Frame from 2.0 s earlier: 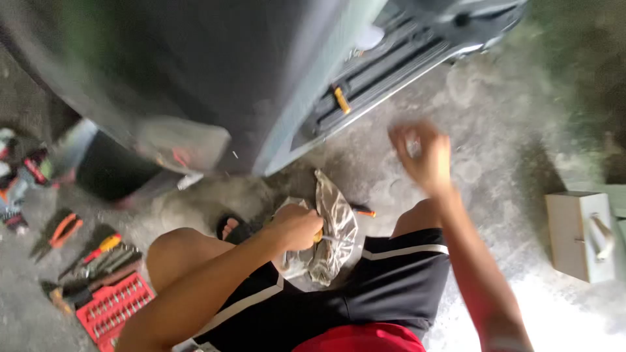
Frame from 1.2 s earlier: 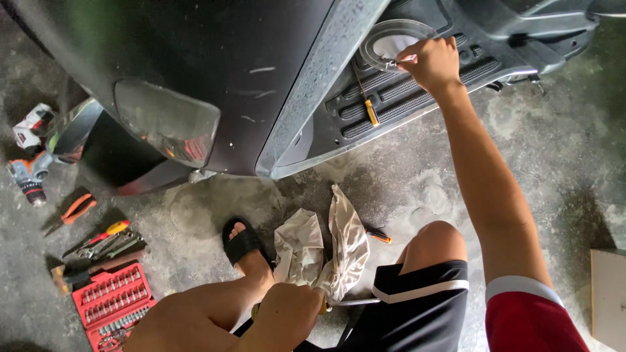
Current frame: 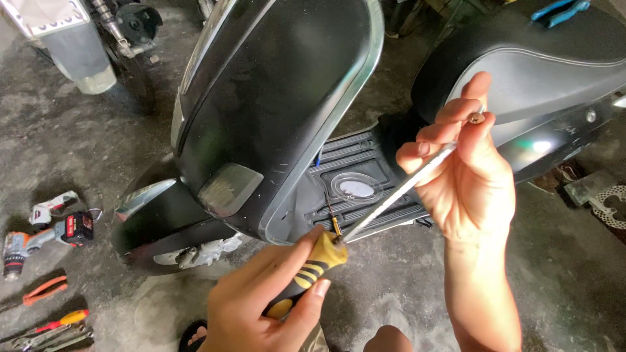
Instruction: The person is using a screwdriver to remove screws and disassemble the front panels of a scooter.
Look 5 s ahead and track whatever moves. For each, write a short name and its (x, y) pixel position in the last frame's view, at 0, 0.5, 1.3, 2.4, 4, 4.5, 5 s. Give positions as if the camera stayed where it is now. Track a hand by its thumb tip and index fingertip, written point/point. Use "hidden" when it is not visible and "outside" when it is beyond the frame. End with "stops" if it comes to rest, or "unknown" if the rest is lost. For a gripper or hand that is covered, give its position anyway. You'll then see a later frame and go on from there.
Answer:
large yellow and black screwdriver: (335, 247) (337, 243) (345, 232) (349, 231) (425, 26) (413, 27) (402, 28)
small metal screw: (476, 117) (456, 120) (420, 119) (366, 161) hidden hidden hidden
left hand: (321, 283)/(313, 229) (324, 281)/(311, 228) (347, 262)/(347, 234) (361, 204)/(352, 170) (421, 51)/(418, 6) (421, 16)/(424, 10) (416, 27)/(404, 12)
right hand: (490, 122)/(481, 102) (471, 130)/(462, 113) (434, 125)/(424, 113) (380, 163)/(386, 145) unknown

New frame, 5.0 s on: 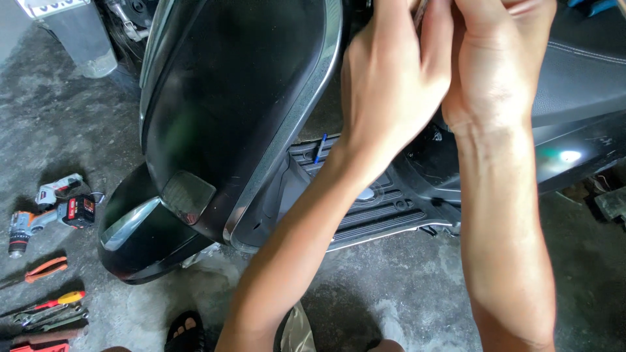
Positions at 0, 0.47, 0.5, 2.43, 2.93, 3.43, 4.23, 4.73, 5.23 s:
large yellow and black screwdriver: (419, 16) (388, 64) (388, 63) (369, 33) (382, 32) (383, 8) (390, 18) (385, 21) (383, 30)
left hand: (435, 15)/outside (333, 137)/(362, 130) (331, 134)/(360, 128) (323, 127)/(318, 102) (340, 123)/(322, 98) (325, 104)/(316, 79) (339, 88)/(349, 81) (326, 101)/(353, 93) (344, 104)/(337, 78)
right hand: outside/(450, 1) outside/(448, 20) outside/(449, 22) unknown

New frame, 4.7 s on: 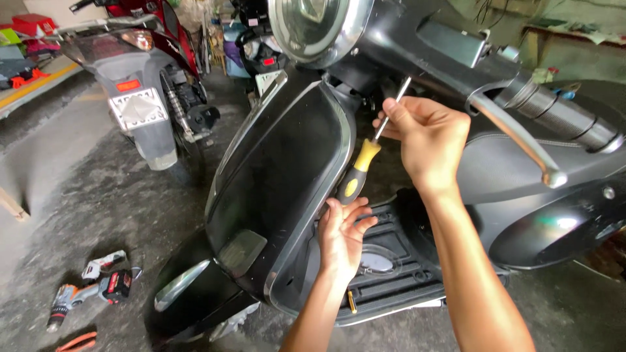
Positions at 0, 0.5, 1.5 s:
large yellow and black screwdriver: (370, 150) (369, 156) (354, 333)
left hand: (331, 202)/(352, 195) (344, 204)/(338, 185) outside
right hand: (390, 101)/(387, 105) (393, 111)/(388, 112) (400, 232)/(397, 223)

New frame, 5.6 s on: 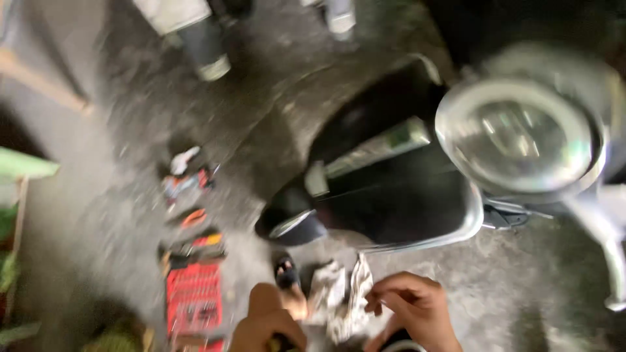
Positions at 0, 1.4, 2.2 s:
large yellow and black screwdriver: (281, 342) outside (299, 110)
small metal screw: hidden outside (337, 127)
left hand: outside outside (284, 121)/(296, 110)
right hand: (386, 295)/(382, 292) outside (332, 128)/(342, 127)

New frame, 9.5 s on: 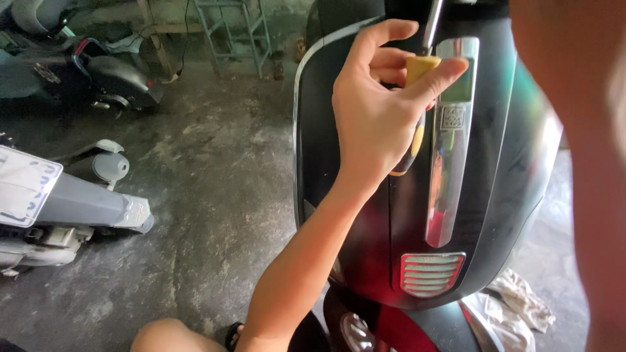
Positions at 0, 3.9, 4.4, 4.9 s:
large yellow and black screwdriver: (422, 73) (443, 55) (371, 134) (160, 203)
left hand: (460, 67)/(418, 31) (444, 67)/(431, 28) (365, 140)/(369, 110) (192, 183)/(193, 186)

